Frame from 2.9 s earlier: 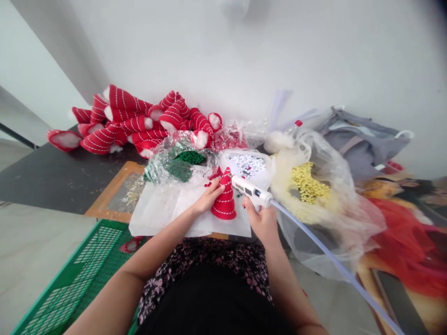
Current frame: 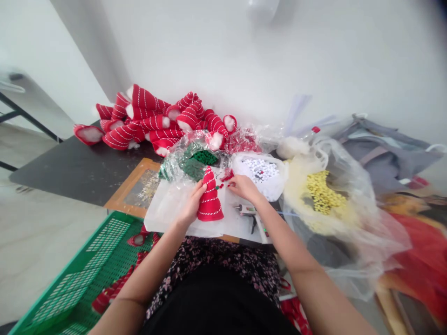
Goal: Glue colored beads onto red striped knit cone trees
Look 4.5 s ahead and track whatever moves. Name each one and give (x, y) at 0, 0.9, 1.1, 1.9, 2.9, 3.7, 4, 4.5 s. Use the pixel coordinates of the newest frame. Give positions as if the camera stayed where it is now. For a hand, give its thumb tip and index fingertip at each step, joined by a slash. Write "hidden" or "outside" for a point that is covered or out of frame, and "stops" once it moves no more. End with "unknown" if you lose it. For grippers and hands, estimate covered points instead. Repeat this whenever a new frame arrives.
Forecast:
red striped knit cone tree: (210, 199) (212, 202) (211, 201) (221, 206) (193, 201) (210, 197) stops
left hand: (207, 184)/(208, 181) (211, 188)/(210, 186) (208, 188)/(209, 184) (205, 188)/(206, 190) (190, 190)/(192, 188) unknown
right hand: (231, 186)/(229, 188) (218, 192)/(214, 197) (224, 189)/(219, 188) (225, 185)/(221, 185) (304, 241)/(291, 222) (352, 243)/(351, 234) (302, 247)/(299, 240) (287, 224)/(282, 221)

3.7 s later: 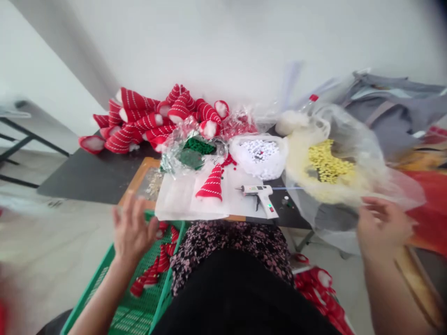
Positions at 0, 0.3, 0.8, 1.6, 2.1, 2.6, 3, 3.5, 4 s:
red striped knit cone tree: (212, 184) (212, 184) (212, 184) (212, 184) (210, 184) (217, 184) (225, 182) (226, 183) hidden
small white bead: (286, 198) (286, 198) (286, 198) (276, 189) (268, 189) (262, 187) (238, 184) (226, 183) hidden
right hand: (357, 206)/(356, 198) (306, 218)/(303, 211) (291, 199)/(286, 197) (277, 189)/(275, 190) (267, 189)/(266, 188) (259, 189)/(261, 187) (238, 185)/(238, 185) (226, 183)/(224, 185) (265, 156)/(260, 157)

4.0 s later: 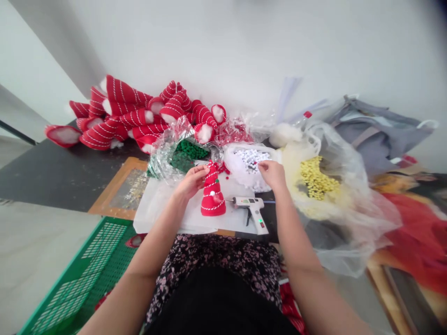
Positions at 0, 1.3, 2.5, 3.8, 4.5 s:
right hand: (259, 167)/(254, 168) (221, 169)/(219, 164) (219, 172)/(220, 170) (248, 165)/(246, 164) (203, 161)/(199, 161)

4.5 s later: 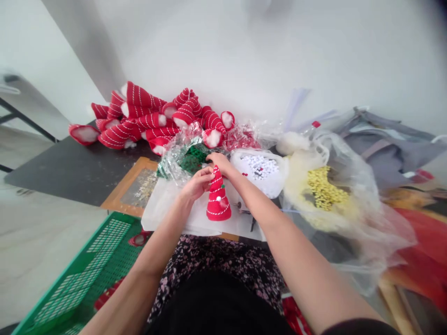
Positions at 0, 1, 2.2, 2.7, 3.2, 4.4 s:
small white bead: (219, 198) (225, 200) stops
bunch of small yellow beads: hidden hidden hidden (314, 188) hidden (228, 179)
right hand: (210, 164)/(206, 163) (219, 171)/(210, 166) (307, 195)/(306, 196) (308, 182)/(306, 184) unknown

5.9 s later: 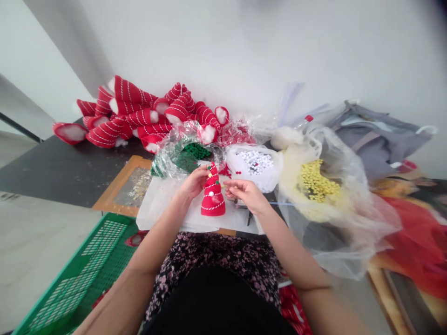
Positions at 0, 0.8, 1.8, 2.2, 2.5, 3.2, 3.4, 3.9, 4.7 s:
small white bead: (211, 194) (212, 193) (213, 191) (213, 191) (212, 191) (221, 191) stops
right hand: (224, 189)/(225, 186) (218, 189)/(223, 193) (235, 209)/(232, 210) (233, 206)/(233, 210) (231, 211)/(230, 214) (233, 185)/(231, 187) (213, 193)/(213, 199) (242, 177)/(236, 179) (229, 200)/(227, 203)

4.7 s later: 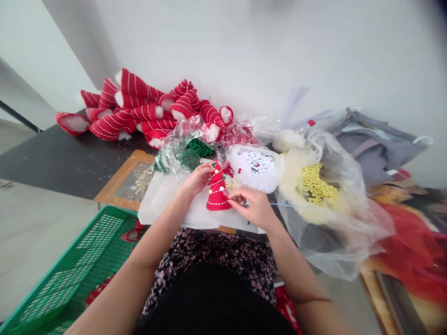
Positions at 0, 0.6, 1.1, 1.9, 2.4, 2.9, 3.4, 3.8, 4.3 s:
red striped knit cone tree: (218, 190) (218, 190) (218, 190) (219, 192) (219, 193) (221, 181) (221, 187) (219, 183) (220, 183)
small white bead: (221, 189) (221, 190) (220, 190) (222, 192) (223, 193) (231, 181) (229, 185) stops
small green bead: (213, 165) (214, 165) (214, 165) (216, 167) (218, 166) (235, 150) (228, 153) (223, 155) (223, 155)
left hand: (216, 171)/(213, 169) (216, 171)/(213, 169) (216, 171)/(214, 169) (219, 172)/(215, 170) (219, 173)/(215, 171) (218, 166)/(216, 170) (220, 179)/(221, 175) (218, 177)/(221, 171) (219, 177)/(222, 169)
right hand: (231, 198)/(229, 200) (227, 190)/(230, 195) (305, 192)/(305, 193) (238, 180)/(235, 181) (219, 186)/(218, 192) (232, 173)/(230, 177) (228, 178)/(224, 181) (282, 157)/(277, 159) (232, 172)/(235, 178)

